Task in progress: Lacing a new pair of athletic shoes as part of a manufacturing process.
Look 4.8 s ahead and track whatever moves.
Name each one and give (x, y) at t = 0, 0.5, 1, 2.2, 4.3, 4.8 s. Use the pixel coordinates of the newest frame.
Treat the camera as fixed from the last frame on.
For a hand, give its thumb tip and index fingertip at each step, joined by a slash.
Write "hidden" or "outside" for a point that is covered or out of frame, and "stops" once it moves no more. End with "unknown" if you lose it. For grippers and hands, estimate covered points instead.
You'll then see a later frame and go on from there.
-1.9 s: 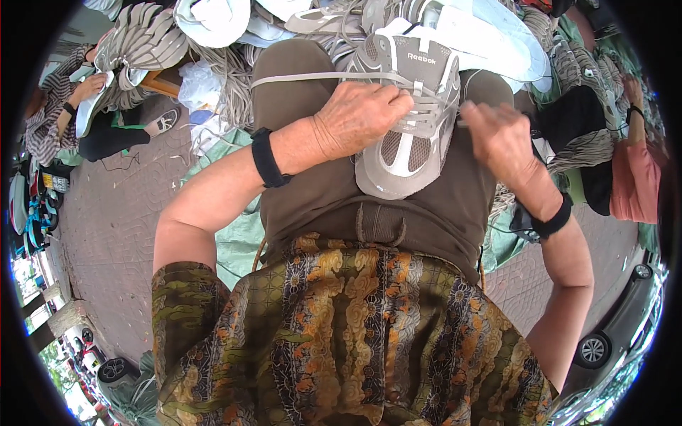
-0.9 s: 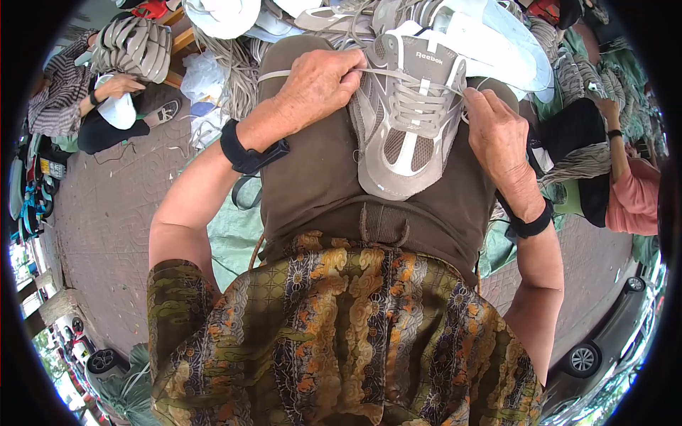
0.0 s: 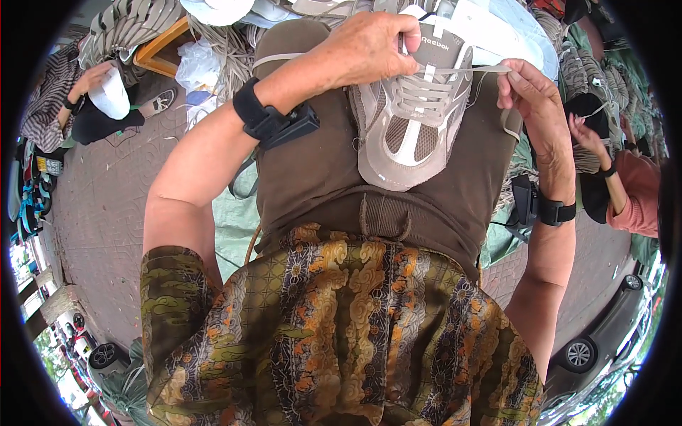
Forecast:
left hand: (411, 61)/(407, 47) (410, 68)/(402, 48) (404, 63)/(398, 47) (402, 67)/(391, 60) (408, 65)/(397, 64) (406, 62)/(397, 63)
right hand: (512, 70)/(496, 66) (504, 60)/(497, 56) (518, 138)/(517, 150) (471, 94)/(474, 92) (486, 73)/(476, 59) (479, 28)/(483, 24)

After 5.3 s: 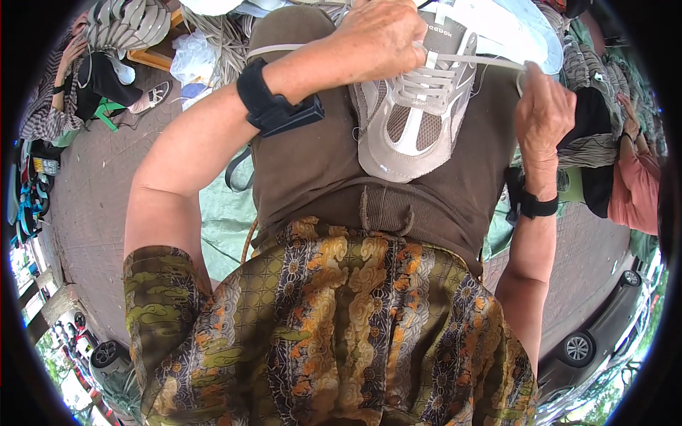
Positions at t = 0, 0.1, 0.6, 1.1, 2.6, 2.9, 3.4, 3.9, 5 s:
left hand: (420, 47)/(401, 44) (415, 51)/(398, 48) (409, 34)/(408, 23) (262, 36)/(267, 34) (166, 135)/(166, 131) (168, 115)/(169, 112) (297, 34)/(303, 26) (380, 38)/(386, 33) (377, 34)/(381, 35)
right hand: (533, 76)/(529, 63) (542, 60)/(539, 43) (536, 114)/(537, 112) (573, 151)/(575, 154) (471, 61)/(470, 61) (475, 73)/(477, 78) (474, 66)/(474, 58) (462, 63)/(472, 66) (476, 51)/(474, 40)

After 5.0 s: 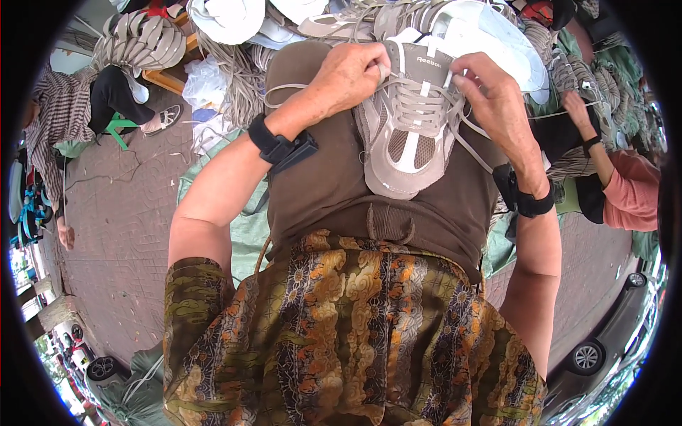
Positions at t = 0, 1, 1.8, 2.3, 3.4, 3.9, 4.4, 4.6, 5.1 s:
grey and white Reebok shoe upper: (413, 117) (412, 119) (410, 119) (418, 113) (481, 138) (412, 115) stops
flat grey shoelace: (420, 104) (420, 106) (419, 108) (426, 99) (481, 123) (419, 101) stops
left hand: (379, 69)/(382, 69) (391, 68)/(398, 67) (404, 74)/(401, 72) (399, 152)/(406, 153) (493, 347)/(505, 343) (419, 12)/(424, 4) (406, 65)/(401, 63) (407, 71)/(407, 61) (335, 65)/(337, 61)
right hand: (462, 79)/(460, 70) (464, 94)/(450, 83) (439, 87)/(440, 87) (406, 29)/(405, 23) (226, 16)/(228, 25) (457, 134)/(459, 113) (485, 116)/(487, 112) (481, 94)/(482, 92) (467, 97)/(461, 91)

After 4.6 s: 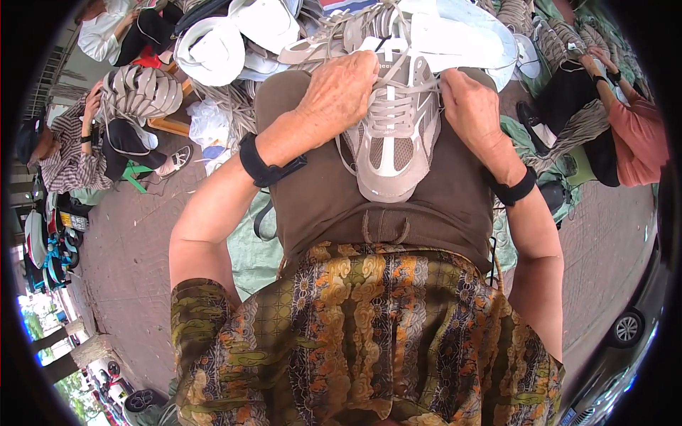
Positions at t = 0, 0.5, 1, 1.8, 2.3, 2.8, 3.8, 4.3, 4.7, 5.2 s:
left hand: (369, 80)/(366, 71) (303, 92)/(303, 87) (228, 110)/(227, 108) (367, 105)/(358, 102) (367, 101)/(365, 99) (362, 90)/(366, 79) (317, 120)/(320, 114) (233, 94)/(233, 92) (197, 148)/(197, 146) (200, 167)/(200, 168)
right hand: (449, 81)/(450, 79) (431, 88)/(426, 84) (417, 95)/(426, 96) (393, 82)/(393, 74) (436, 74)/(435, 68) (558, 95)/(556, 87) (547, 105)/(549, 107) (560, 132)/(560, 131) (570, 145)/(569, 140) (551, 142)/(550, 134)

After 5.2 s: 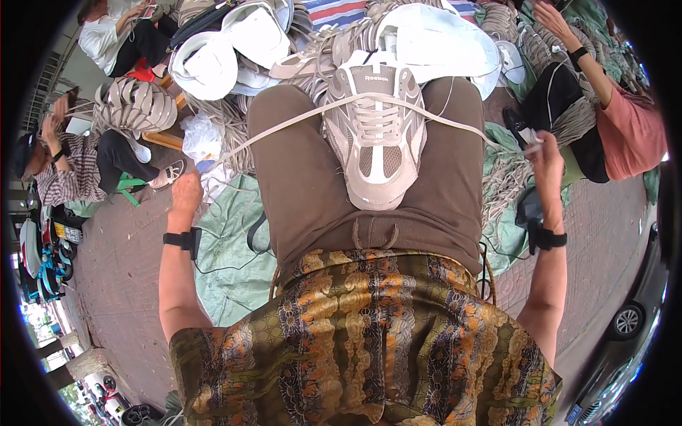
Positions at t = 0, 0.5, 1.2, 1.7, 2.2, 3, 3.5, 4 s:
left hand: (195, 180)/(195, 181) (213, 188)/(212, 188) (228, 162)/(232, 157) (283, 132)/(285, 129) (333, 99)/(338, 98) (334, 98)/(341, 94) (339, 106)/(342, 102) (336, 95)/(341, 89)
right hand: (536, 144)/(536, 137) (416, 92)/(418, 97) (413, 87)/(415, 90) (408, 89)/(416, 92) stops

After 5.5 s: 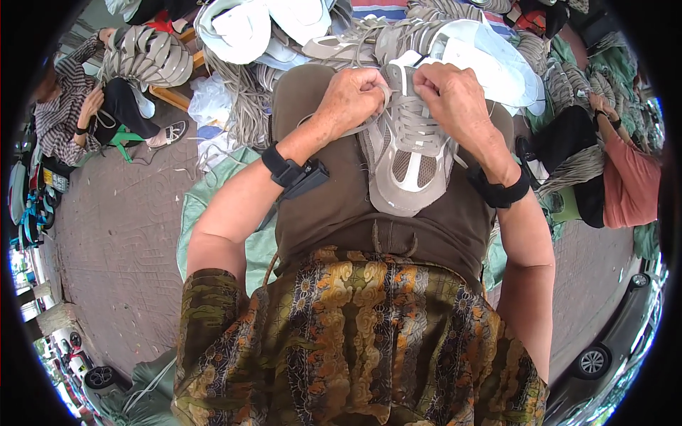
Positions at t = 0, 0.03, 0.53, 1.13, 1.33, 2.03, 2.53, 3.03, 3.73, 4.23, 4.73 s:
left hand: (380, 91)/(385, 95) (381, 91)/(385, 95) (382, 93)/(385, 96) (382, 95)/(387, 99) (383, 89)/(385, 88) (381, 63)/(386, 66) (394, 99)/(391, 99) (407, 94)/(404, 90) (423, 79)/(428, 81) (435, 95)/(432, 94) (437, 100)/(439, 94)
right hand: (424, 85)/(425, 78) (424, 84)/(425, 78) (415, 87)/(415, 81) (412, 91)/(416, 86) (412, 91)/(415, 86) (497, 93)/(501, 91) (590, 147)/(591, 147) (593, 150)/(594, 150) (461, 117)/(461, 105) (466, 108)/(458, 100) (456, 96)/(456, 98)

